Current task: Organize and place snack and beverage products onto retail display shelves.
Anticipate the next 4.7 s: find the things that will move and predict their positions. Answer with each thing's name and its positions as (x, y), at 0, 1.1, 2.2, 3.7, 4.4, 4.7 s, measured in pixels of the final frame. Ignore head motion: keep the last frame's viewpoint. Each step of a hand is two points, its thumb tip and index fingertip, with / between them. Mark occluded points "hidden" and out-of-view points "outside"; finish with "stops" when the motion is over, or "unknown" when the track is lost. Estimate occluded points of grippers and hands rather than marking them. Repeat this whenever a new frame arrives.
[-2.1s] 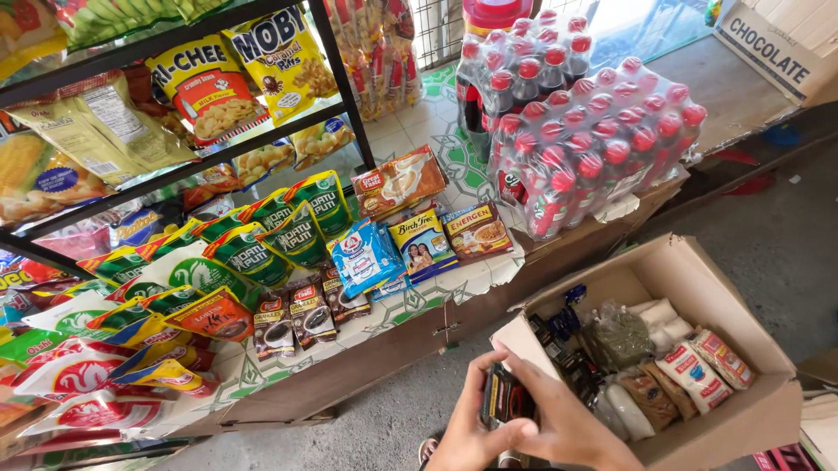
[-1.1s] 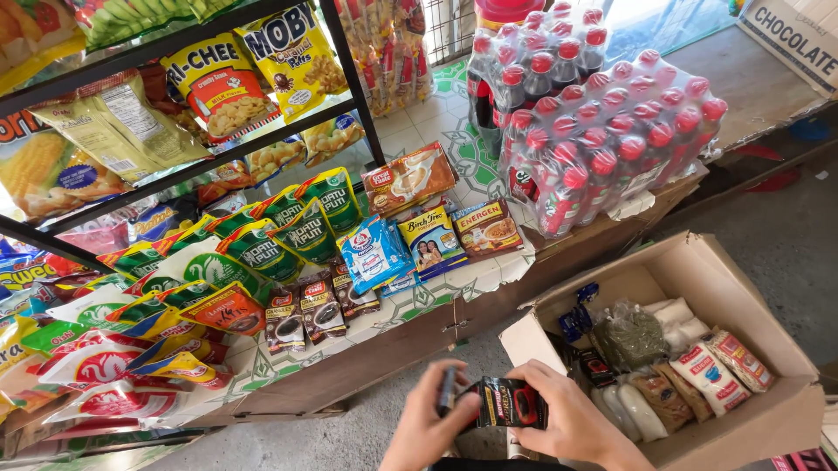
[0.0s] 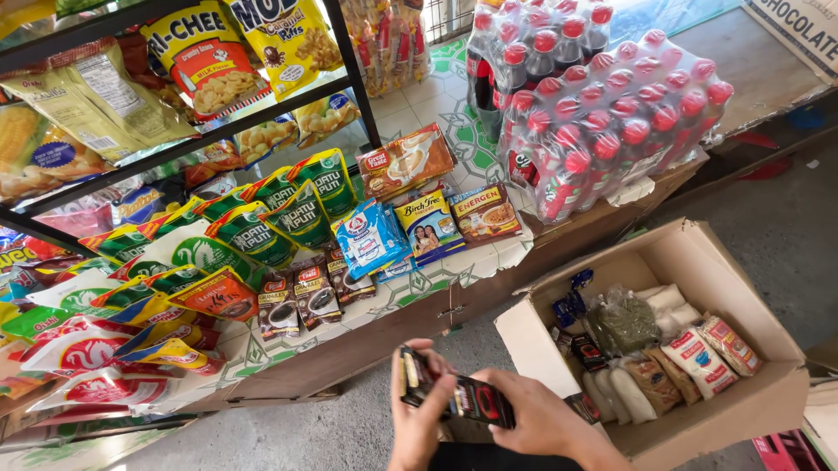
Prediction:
black coffee sachet strip: (452, 391) (424, 375) (439, 372) (402, 401) (378, 415) (362, 364)
left hand: (461, 384)/(432, 344) (421, 369)/(413, 334) (439, 376)/(431, 339) (423, 400)/(410, 362) (403, 443)/(392, 382) (374, 363)/(346, 325)
right hand: (493, 430)/(480, 376) (490, 434)/(479, 392) (484, 413)/(473, 363) (441, 439)/(425, 390) (406, 419)/(404, 357) (377, 399)/(371, 332)

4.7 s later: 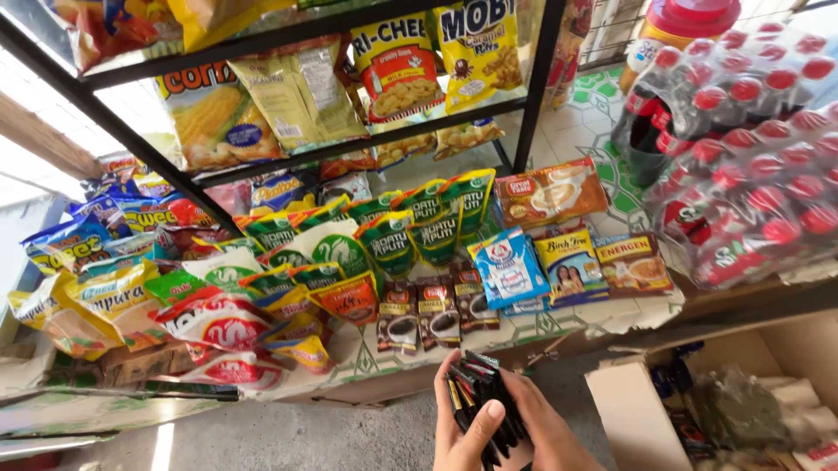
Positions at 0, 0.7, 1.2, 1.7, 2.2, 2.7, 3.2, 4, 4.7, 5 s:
black coffee sachet strip: (482, 403) (520, 233) (508, 172) (483, 152) (470, 163) (468, 161) (488, 162) (489, 178) (493, 178) (499, 184)
green Datu Puti pouch: (471, 203) (471, 203) (471, 203) (471, 203) (465, 195) (460, 188) (466, 195) stops
left hand: (498, 407)/(463, 355) (518, 235)/(494, 192) (508, 147)/(492, 143) (481, 126)/(482, 134) (464, 135)/(470, 146) (465, 138)/(469, 144) (477, 139)/(481, 141) (485, 153)/(485, 161) (489, 156)/(480, 170) (494, 160)/(478, 168)
right hand: (495, 446)/(496, 371) (531, 272)/(524, 231) (533, 182)/(516, 175) (540, 188)/(523, 179) (486, 199)/(493, 168) (480, 196)/(483, 198) stops

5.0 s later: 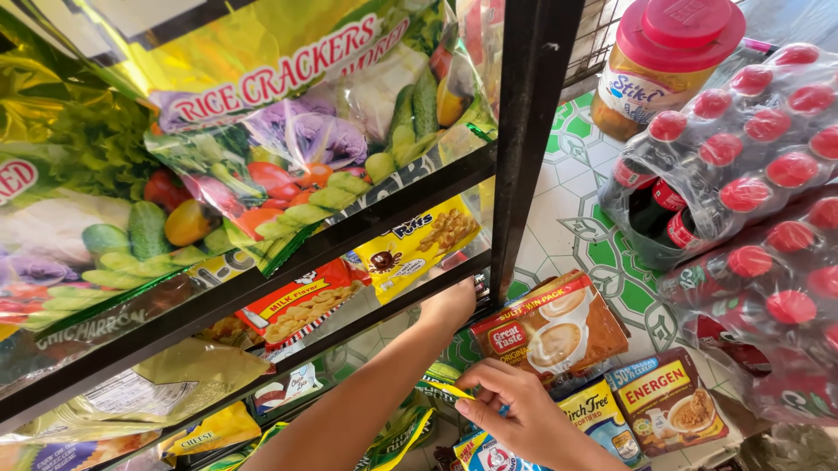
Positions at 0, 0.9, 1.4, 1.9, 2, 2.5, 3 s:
black coffee sachet strip: (479, 290) (474, 287) (467, 283) (452, 279) stops
left hand: (467, 266)/(448, 271) (465, 264)/(451, 262) (454, 278)/(438, 259) (499, 406)/(485, 357) outside outside outside
right hand: (461, 405)/(467, 396) (467, 410)/(469, 393) (484, 432)/(488, 379) outside outside outside outside

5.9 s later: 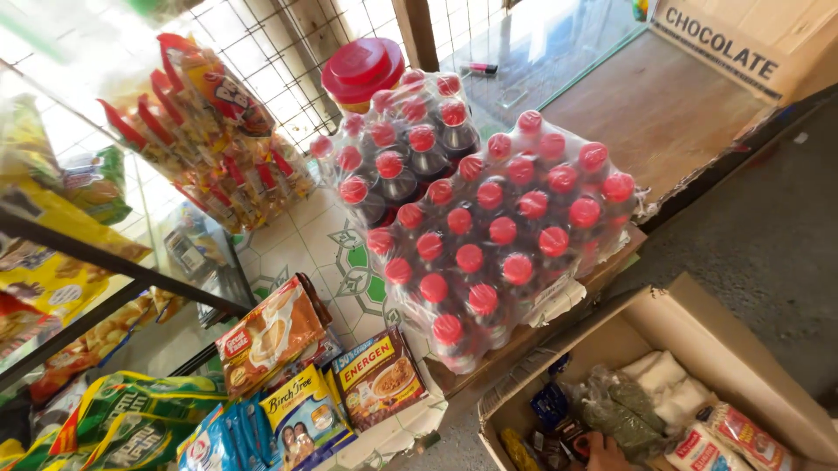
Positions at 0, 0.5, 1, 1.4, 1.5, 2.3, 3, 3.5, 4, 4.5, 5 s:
black coffee sachet strip: (576, 441) (552, 434) outside outside outside outside outside outside outside outside outside
right hand: (580, 457)/(593, 432) (559, 458)/(577, 425) outside outside outside outside outside outside outside outside outside

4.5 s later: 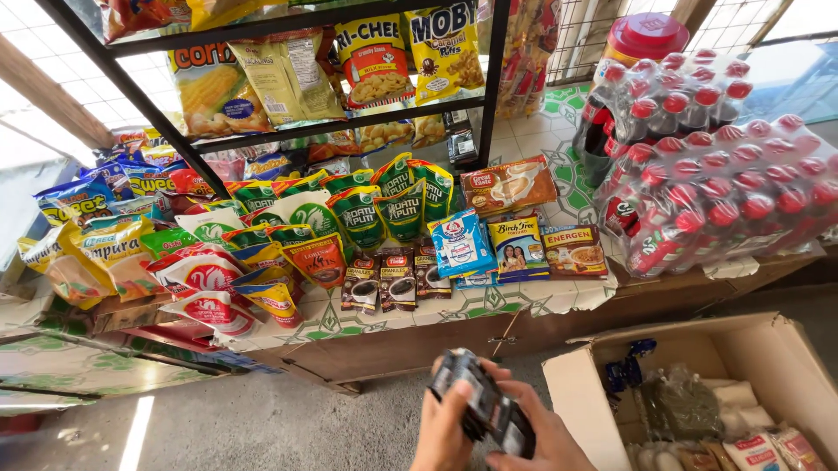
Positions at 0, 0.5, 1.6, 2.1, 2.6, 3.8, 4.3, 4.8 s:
black coffee sachet strip: (481, 402) (495, 417) (423, 412) (464, 456) (376, 416) (405, 317) (414, 269) (456, 226)
left hand: (474, 385)/(475, 358) (440, 389)/(440, 345) (358, 373)/(372, 343) outside/(459, 430) (372, 416)/(376, 379) (413, 329)/(408, 298) (424, 255)/(413, 236) (448, 222)/(433, 202)
right hand: (495, 451)/(497, 388) (516, 440)/(518, 396) outside/(478, 429) (456, 457)/(463, 406) outside/(434, 427) (435, 331)/(433, 300) (440, 280)/(432, 256) (472, 242)/(472, 210)

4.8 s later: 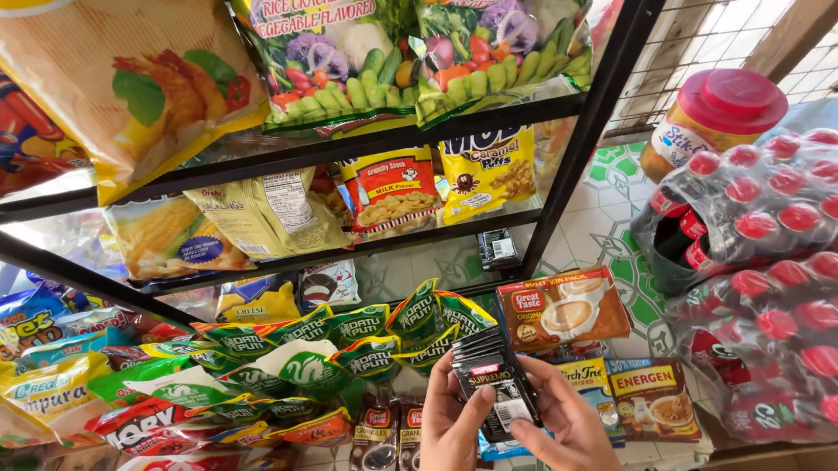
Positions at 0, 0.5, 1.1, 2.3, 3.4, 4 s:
black coffee sachet strip: (495, 382) (543, 305) (453, 252) (468, 253) stops
left hand: (488, 394)/(463, 348) (468, 396)/(456, 364) (431, 409)/(428, 396) (442, 423)/(440, 411) outside outside
right hand: (521, 422)/(517, 364) (557, 322)/(564, 279) (469, 271)/(455, 241) (521, 301)/(520, 273) outside outside

